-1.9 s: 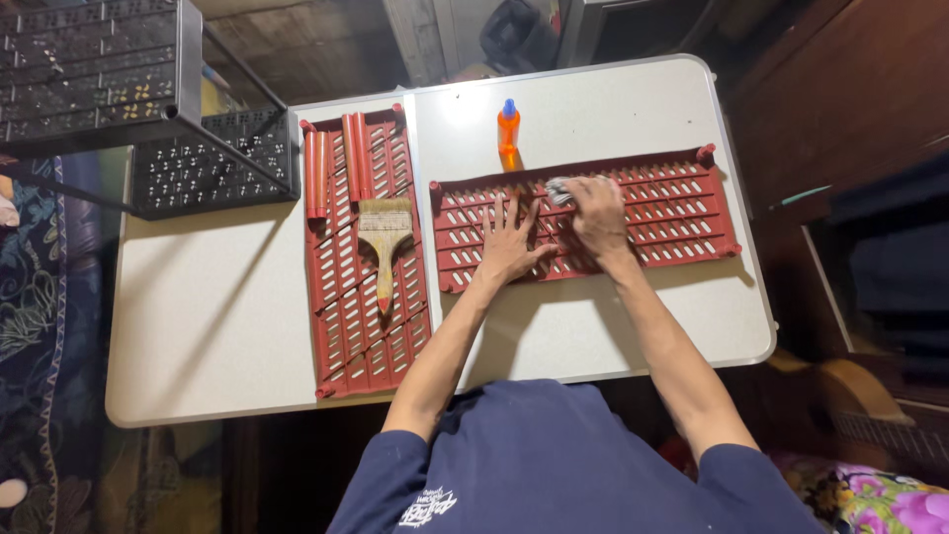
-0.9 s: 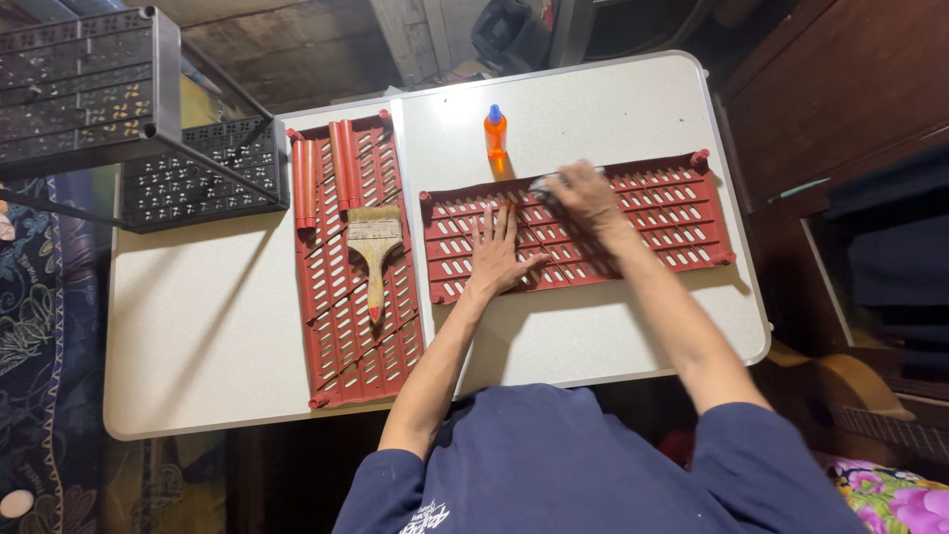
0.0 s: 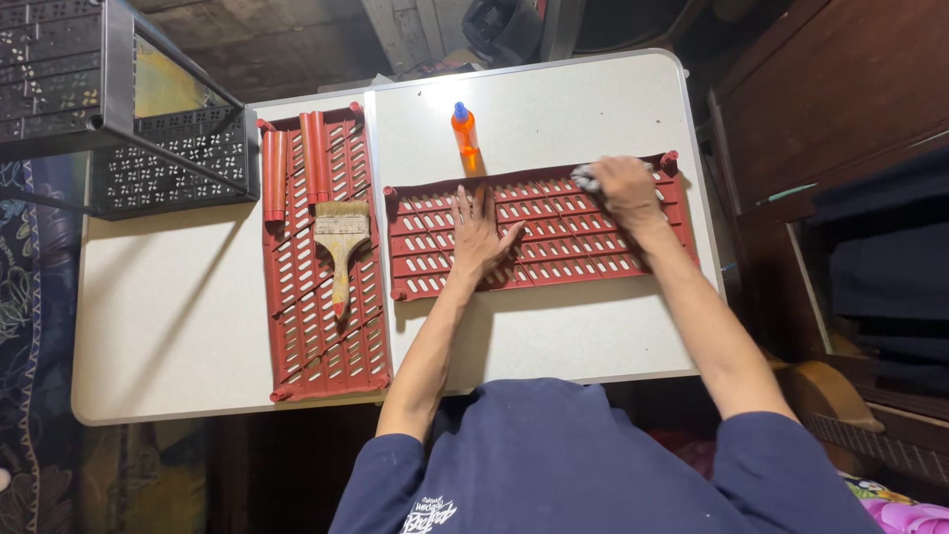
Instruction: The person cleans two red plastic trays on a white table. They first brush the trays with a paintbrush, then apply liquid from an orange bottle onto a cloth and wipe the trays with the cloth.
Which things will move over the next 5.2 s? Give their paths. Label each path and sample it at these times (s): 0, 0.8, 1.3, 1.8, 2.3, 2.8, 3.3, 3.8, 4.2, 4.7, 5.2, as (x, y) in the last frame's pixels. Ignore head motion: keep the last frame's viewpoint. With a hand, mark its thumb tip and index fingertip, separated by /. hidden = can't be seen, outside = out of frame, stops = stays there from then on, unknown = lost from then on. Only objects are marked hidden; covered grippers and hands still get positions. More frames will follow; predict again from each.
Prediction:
checkered cloth: (590, 178) (634, 170) (565, 194) (553, 200) (553, 199) (534, 199) (533, 190) (523, 191) (514, 190) (485, 203) (462, 198)
left hand: (521, 226)/(486, 188) (521, 224)/(485, 185) (557, 199)/(564, 172) (535, 196)/(534, 168) (542, 211)/(542, 191) (531, 230)/(524, 175) (523, 230)/(513, 170) (506, 216)/(504, 174) (488, 208)/(496, 174) (457, 223)/(463, 193) (452, 229)/(451, 204)
right hand: (599, 178)/(595, 171) (654, 171)/(642, 152) (582, 178)/(558, 177) (583, 179)/(562, 174) (561, 202)/(568, 167) (563, 229)/(554, 177) (556, 229)/(547, 180) (551, 225)/(543, 173) (543, 213)/(534, 181) (505, 217)/(507, 190) (462, 206)/(465, 184)

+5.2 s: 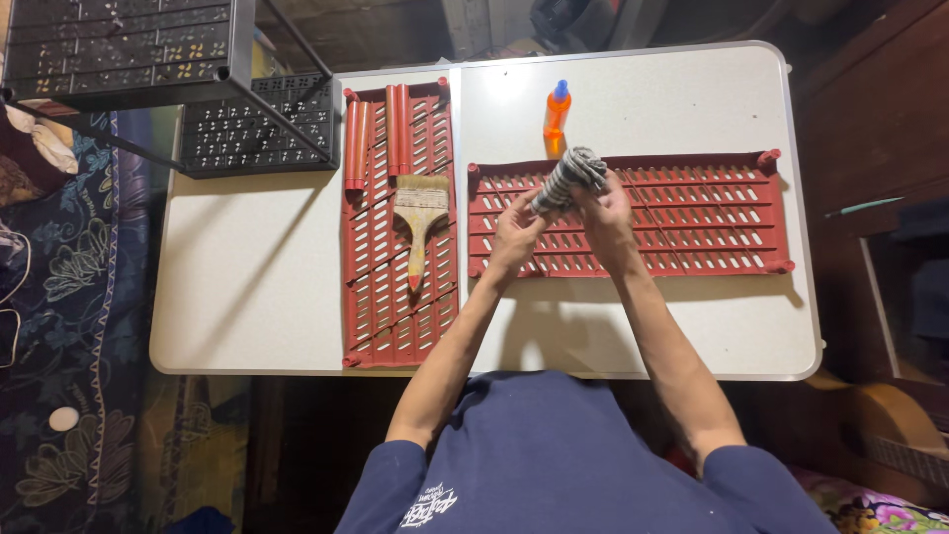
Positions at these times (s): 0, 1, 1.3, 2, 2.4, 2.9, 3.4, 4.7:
checkered cloth: (568, 181) (511, 174) (485, 174) (485, 181) (503, 171) (523, 180) (586, 176) (588, 188)
left hand: (551, 213)/(549, 188) (460, 181)/(467, 152) (464, 182)/(467, 154) (461, 181)/(465, 155) (459, 179)/(462, 154) (460, 184)/(467, 156) (460, 185)/(471, 156) (564, 203)/(542, 163)
right hand: (574, 189)/(577, 167) (531, 172)/(516, 162) (508, 178)/(494, 168) (502, 178)/(489, 166) (525, 178)/(509, 162) (538, 175)/(527, 165) (597, 177)/(586, 169) (605, 189)/(590, 177)

